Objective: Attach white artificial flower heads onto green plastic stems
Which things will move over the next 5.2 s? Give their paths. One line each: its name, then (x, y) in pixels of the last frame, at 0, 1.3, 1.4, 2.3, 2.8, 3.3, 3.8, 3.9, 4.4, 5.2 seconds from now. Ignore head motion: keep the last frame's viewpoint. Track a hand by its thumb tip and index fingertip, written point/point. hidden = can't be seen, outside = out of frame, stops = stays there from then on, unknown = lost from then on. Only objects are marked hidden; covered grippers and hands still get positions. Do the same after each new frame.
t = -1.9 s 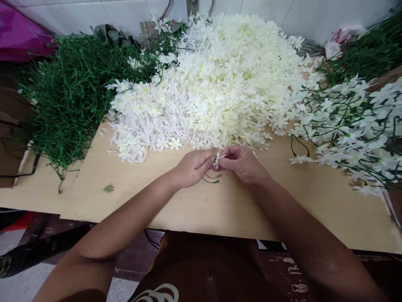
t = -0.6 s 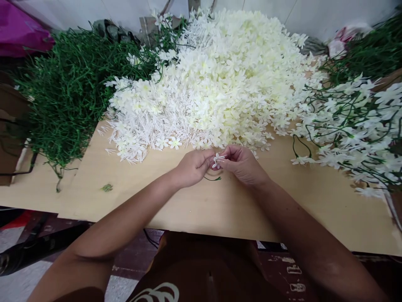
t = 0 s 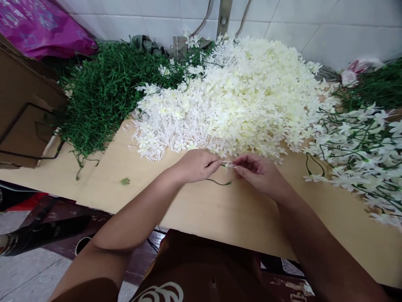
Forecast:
green plastic stem: (215, 181) (207, 183) (207, 183) (207, 183) (207, 183) (207, 183) (207, 183) (207, 183) (221, 183) (192, 130)
white flower head: (227, 165) (219, 163) (219, 163) (219, 163) (219, 163) (219, 163) (219, 163) (219, 163) hidden hidden
white flower head: hidden (214, 147) (217, 149) (224, 149) (223, 151) (221, 153) (225, 151) (226, 153) (244, 148) (238, 152)
left hand: (222, 162)/(212, 173) (208, 148)/(209, 145) (210, 151)/(212, 148) (227, 146)/(222, 144) (226, 145)/(221, 144) (224, 149)/(221, 145) (232, 150)/(223, 149) (233, 150)/(223, 149) (237, 175)/(223, 170) (203, 131)/(200, 127)
right hand: (232, 167)/(234, 165) (229, 146)/(235, 142) (230, 148)/(235, 147) (227, 150)/(227, 149) (225, 154)/(225, 153) (222, 152)/(224, 153) (228, 152)/(229, 152) (228, 152)/(231, 150) (236, 149)/(244, 149) (236, 154)/(239, 153)

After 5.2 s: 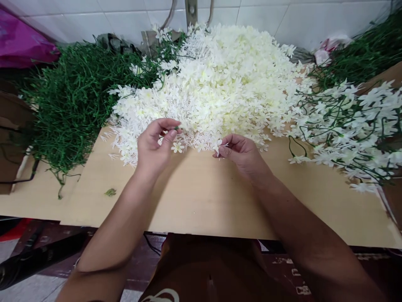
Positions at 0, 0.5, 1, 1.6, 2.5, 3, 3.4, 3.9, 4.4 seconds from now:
green plastic stem: (171, 130) (198, 175) (195, 174) (196, 175) (198, 176) (198, 177) (200, 174) (196, 175) (196, 176)
white flower head: hidden (216, 178) (209, 173) (213, 174) (213, 174) (211, 176) (216, 172) (208, 175) (206, 178)
white flower head: (219, 146) (216, 148) (213, 149) (211, 152) (211, 153) (210, 154) (210, 149) (211, 152) (212, 153)
left hand: (181, 129)/(178, 125) (215, 152)/(205, 155) (213, 151)/(205, 156) (210, 153)/(204, 157) (208, 153)/(204, 157) (206, 155)/(203, 158) (209, 150)/(204, 157) (209, 151)/(207, 159) (208, 153)/(210, 162)
right hand: (216, 148)/(221, 147) (216, 151)/(220, 147) (213, 152)/(218, 150) (207, 155)/(214, 154) (206, 154)/(214, 154) (204, 155)/(213, 156) (206, 152)/(213, 151) (207, 154)/(215, 152) (209, 157)/(216, 155)

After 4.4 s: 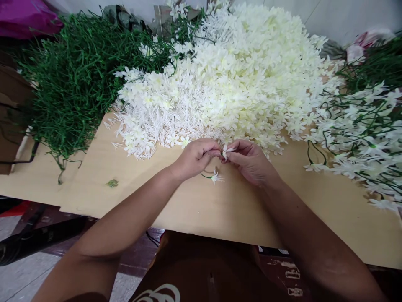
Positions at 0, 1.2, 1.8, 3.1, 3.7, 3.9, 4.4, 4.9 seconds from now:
left hand: (220, 151)/(220, 161) (222, 150)/(216, 161) (220, 151)/(215, 162) (223, 152)/(214, 165) (227, 149)/(209, 162) (228, 150)/(210, 163) (227, 154)/(213, 167) (224, 154)/(215, 167)

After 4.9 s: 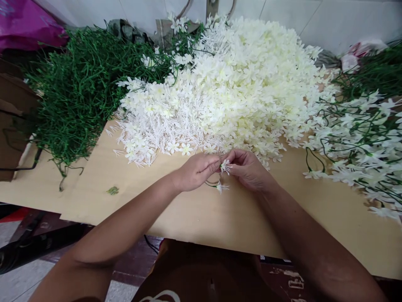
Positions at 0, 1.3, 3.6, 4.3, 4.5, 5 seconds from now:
left hand: (224, 163)/(215, 174) (226, 156)/(214, 168) (224, 157)/(221, 167) (228, 181)/(217, 186) (227, 181)/(216, 185) (225, 164)/(217, 171)
right hand: (220, 171)/(228, 165) (221, 164)/(224, 160) (400, 169)/(395, 157) (201, 147)/(198, 142) (202, 143)/(200, 146) (220, 137)/(222, 139)

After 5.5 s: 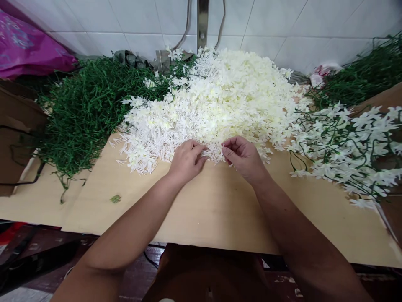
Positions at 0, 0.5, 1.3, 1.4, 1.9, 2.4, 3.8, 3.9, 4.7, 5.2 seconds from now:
white flower head: hidden (201, 152) (204, 153) (205, 154) (207, 155) (206, 156) (210, 156) (209, 156) (196, 165) (195, 165)
left hand: (205, 155)/(206, 150) (196, 151)/(199, 149) (202, 152)/(200, 153) (203, 153)/(200, 154) (205, 154)/(202, 155) (204, 154)/(202, 156) (212, 156)/(206, 156) (212, 156)/(205, 156) (165, 137)/(168, 135) (122, 129)/(122, 132)
right hand: (219, 149)/(223, 147) (211, 158)/(206, 158) (213, 155)/(212, 155) (212, 155)/(213, 157) (214, 154)/(212, 158) (212, 157)/(209, 161) (208, 155)/(214, 153) (206, 158)/(212, 152) (210, 160)/(212, 164) (201, 168)/(201, 171)

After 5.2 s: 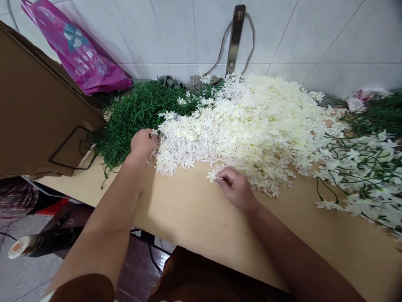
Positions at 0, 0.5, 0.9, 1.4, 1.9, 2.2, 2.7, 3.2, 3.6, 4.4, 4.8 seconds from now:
white flower head: (212, 175) (212, 176) (213, 175) (213, 175) (214, 175) (240, 166) (233, 169) (231, 172) stops
green plastic stem: hidden hidden hidden hidden hidden (221, 190) (217, 193) (216, 193) stops
left hand: (155, 137)/(154, 138) (156, 143)/(156, 140) (153, 139)/(153, 137) (150, 122)/(147, 120) (156, 100)/(150, 99) (232, 161)/(220, 165) (235, 171)/(222, 178) (233, 169)/(222, 177) (234, 170)/(220, 179) (230, 172)/(220, 181) (234, 169)/(221, 179)
right hand: (217, 179)/(217, 183) (216, 178)/(217, 182) (216, 178)/(218, 181) (215, 177)/(218, 180) (217, 175)/(222, 177) (243, 166)/(244, 166) (236, 171)/(238, 173) (230, 173)/(235, 174) (226, 177)/(231, 174) (221, 179)/(231, 178) (228, 175)/(229, 174)

